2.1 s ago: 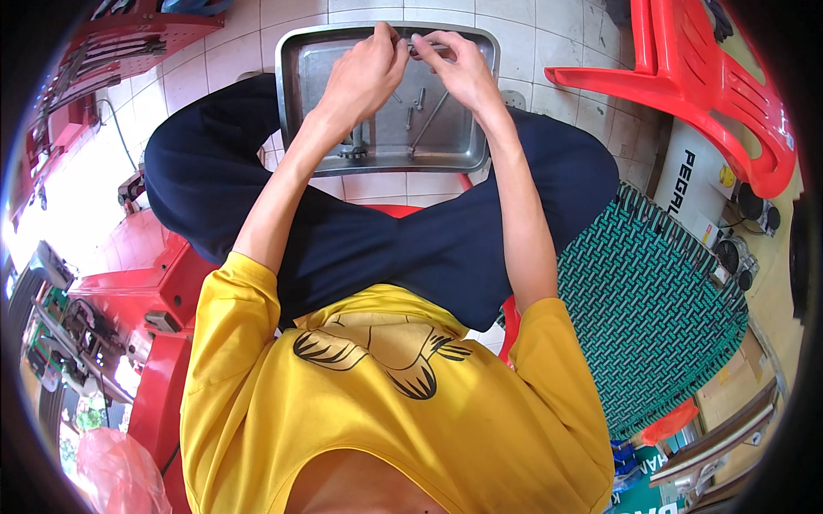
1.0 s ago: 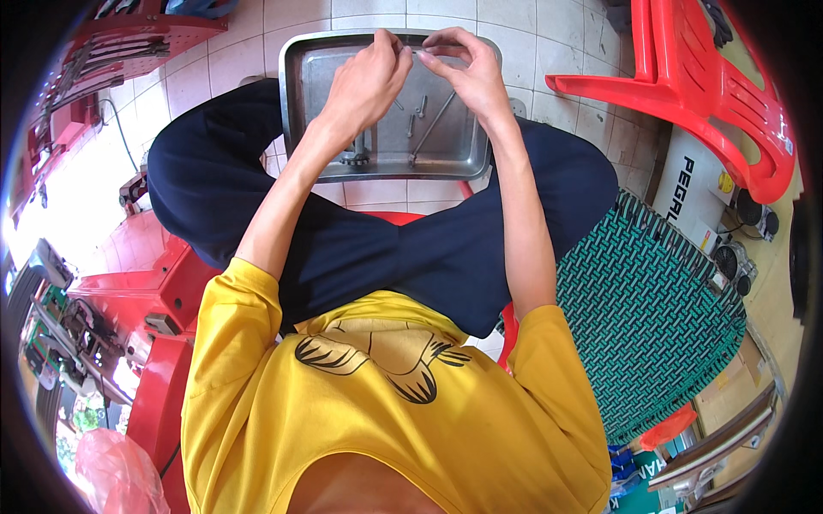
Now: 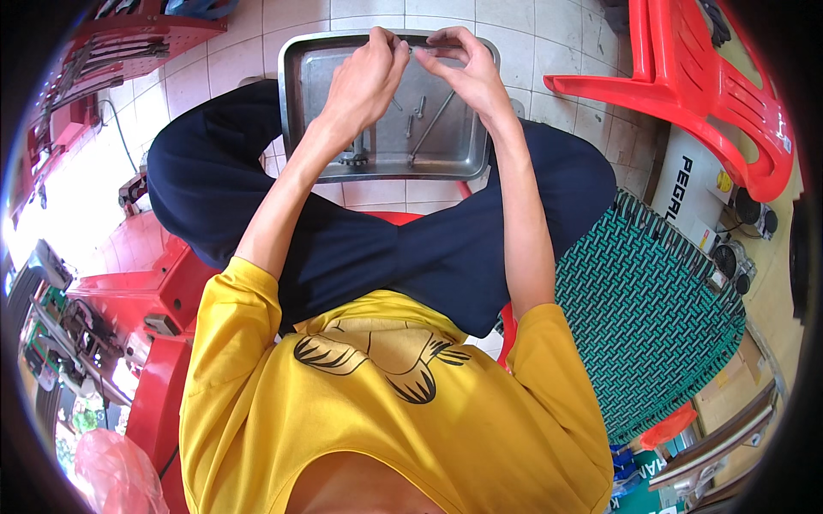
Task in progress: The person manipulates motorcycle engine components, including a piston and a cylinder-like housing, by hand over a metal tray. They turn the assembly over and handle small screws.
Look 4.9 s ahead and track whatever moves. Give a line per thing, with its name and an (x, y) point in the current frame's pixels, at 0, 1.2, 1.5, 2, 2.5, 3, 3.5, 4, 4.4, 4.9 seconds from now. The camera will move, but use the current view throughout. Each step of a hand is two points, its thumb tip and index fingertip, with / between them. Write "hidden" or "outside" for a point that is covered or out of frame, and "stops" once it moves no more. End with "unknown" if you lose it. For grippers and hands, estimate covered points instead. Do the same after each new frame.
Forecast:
small silver screw: (411, 49) (411, 49) (412, 50) (413, 48) hidden hidden hidden (397, 137) stops
tiny silver nut: hidden (418, 54) (421, 56) (440, 64) (440, 95) stops
left hand: (406, 48)/(387, 48) (404, 45)/(383, 46) (403, 45)/(383, 46) (401, 45)/(383, 47) (405, 80)/(389, 74) (384, 111)/(383, 106) (393, 107)/(397, 95) (389, 109)/(383, 82) (393, 109)/(397, 90) (383, 96)/(378, 90)
right hand: (423, 43)/(422, 41) (419, 52)/(423, 47) (416, 58)/(421, 51) (414, 75)/(430, 47) (448, 44)/(463, 31) (445, 42)/(458, 33) stops

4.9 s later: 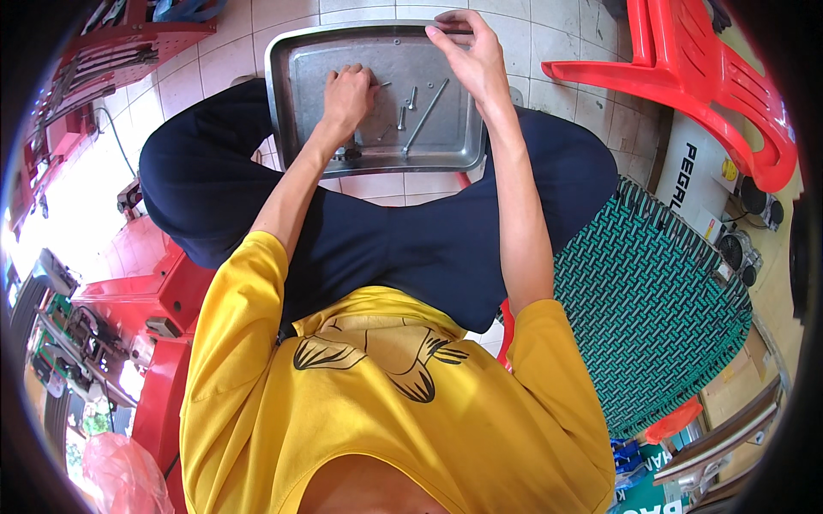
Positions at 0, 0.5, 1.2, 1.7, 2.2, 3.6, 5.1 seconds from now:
cylindrical metal housing with toothed end: (348, 145) (348, 145) (348, 145) (347, 132) (359, 111) (223, 5) outside
small silver screw: (382, 85) (359, 63) (358, 64) (375, 57) stops
thick steel bolt with nut: (413, 98) (413, 98) (413, 98) (413, 98) (413, 98) hidden (388, 39)
left hand: (374, 88)/(369, 83) (357, 70)/(348, 69) (359, 65)/(341, 69) (370, 121)/(332, 101) (380, 102)/(354, 79) outside outside/(338, 5)
right hand: (428, 31)/(440, 20) (428, 30)/(441, 19) (430, 31)/(441, 24) (429, 42)/(437, 35) (426, 44)/(433, 36) (409, 112)/(413, 101) (396, 38)/(389, 39)

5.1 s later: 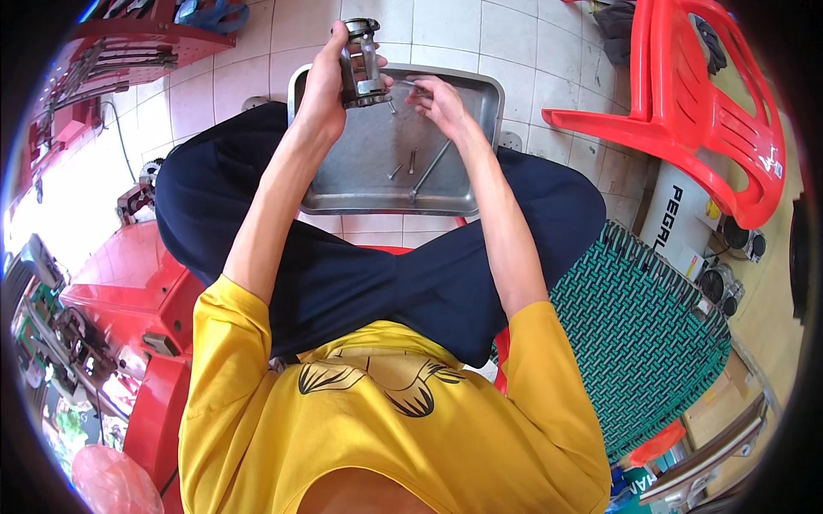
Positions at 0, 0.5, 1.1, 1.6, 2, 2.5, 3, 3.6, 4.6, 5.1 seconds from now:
cylindrical metal housing with toothed end: (361, 62) (352, 59) (359, 62) (391, 65) (407, 79) (400, 70) (399, 73) (399, 74) (395, 73) (389, 71)
thick steel bolt with nut: (410, 84) (419, 72) (414, 73) (468, 55) (461, 43) (446, 41) stops
left hand: (336, 26)/(375, 46) (325, 23)/(364, 42) (335, 25)/(370, 44) (387, 28)/(401, 44) (422, 47)/(418, 50) (412, 36)/(412, 48) (414, 37)/(413, 50) (416, 41)/(411, 50) (413, 39)/(410, 54) (404, 35)/(405, 51)
right hand: (417, 82)/(409, 82) (420, 71)/(414, 72) (412, 71)/(407, 65) (466, 58)/(465, 54) (455, 42)/(459, 41) (445, 37)/(446, 47) (443, 35)/(446, 36) (440, 34)/(446, 41) (442, 33)/(442, 55) (435, 40)/(442, 43)

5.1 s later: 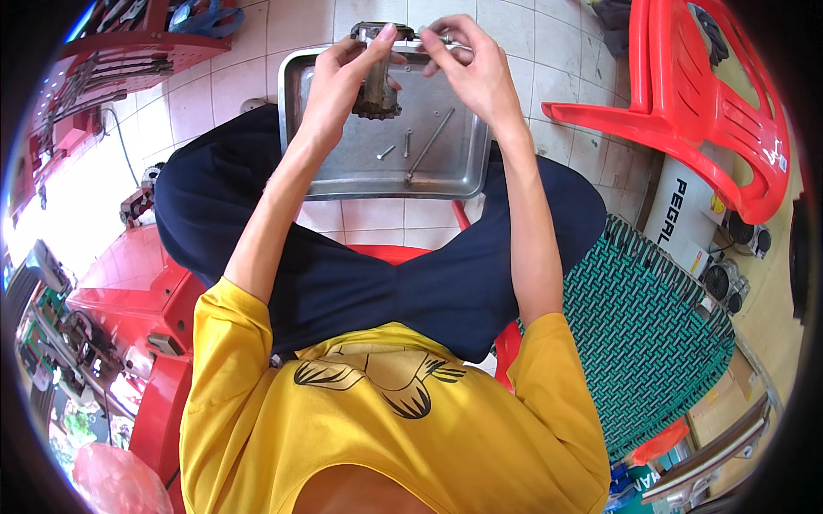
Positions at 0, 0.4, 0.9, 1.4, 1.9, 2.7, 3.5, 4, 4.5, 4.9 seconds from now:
cylindrical metal housing with toothed end: (375, 72) (375, 71) (383, 73) (394, 65) (401, 56) stops
thick steel bolt with nut: (432, 37) (432, 36) (431, 44) (437, 47) (443, 50) stops
left hand: (388, 34)/(394, 50) (388, 33)/(393, 48) (403, 46)/(398, 50) (421, 70)/(391, 41) (423, 83)/(401, 36) (416, 79)/(401, 29) (413, 81)/(406, 31) stops
right hand: (421, 37)/(431, 40) (422, 40)/(430, 39) (428, 37)/(434, 42) (432, 35)/(432, 44) (441, 31)/(433, 45) (434, 42)/(435, 45) (444, 40)/(446, 48) (445, 42)/(448, 57) stops

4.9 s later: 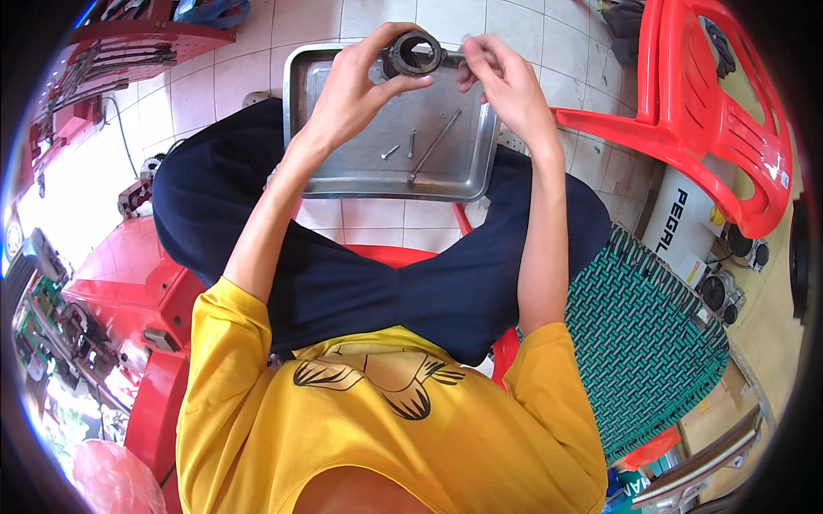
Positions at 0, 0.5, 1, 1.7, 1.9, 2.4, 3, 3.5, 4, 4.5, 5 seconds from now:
thick steel bolt with nut: (457, 54) (458, 55) (452, 48) (466, 64) (469, 70) (455, 48) stops

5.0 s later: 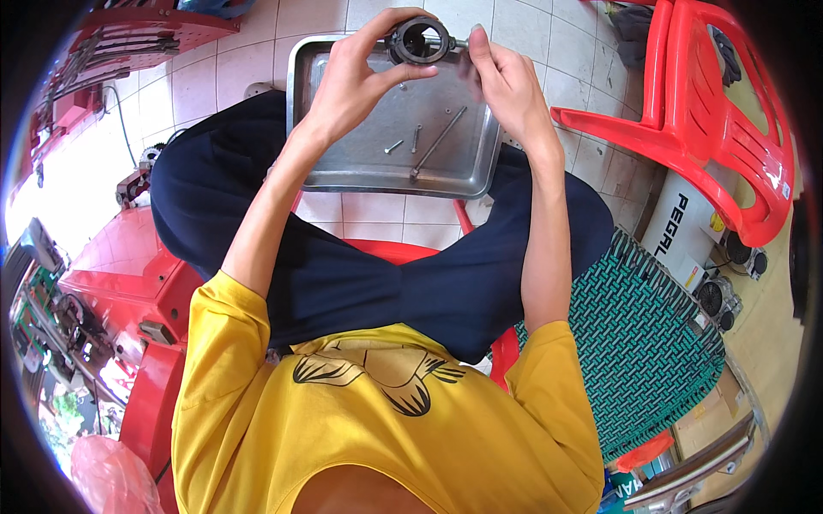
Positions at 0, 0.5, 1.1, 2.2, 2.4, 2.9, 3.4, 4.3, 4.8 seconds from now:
right hand: (463, 42)/(468, 69) (465, 38)/(465, 60) (468, 36)/(462, 57) (466, 38)/(465, 70) (465, 38)/(464, 67) (456, 48)/(456, 60) (458, 46)/(456, 46) (462, 42)/(463, 37) (458, 40)/(459, 51)

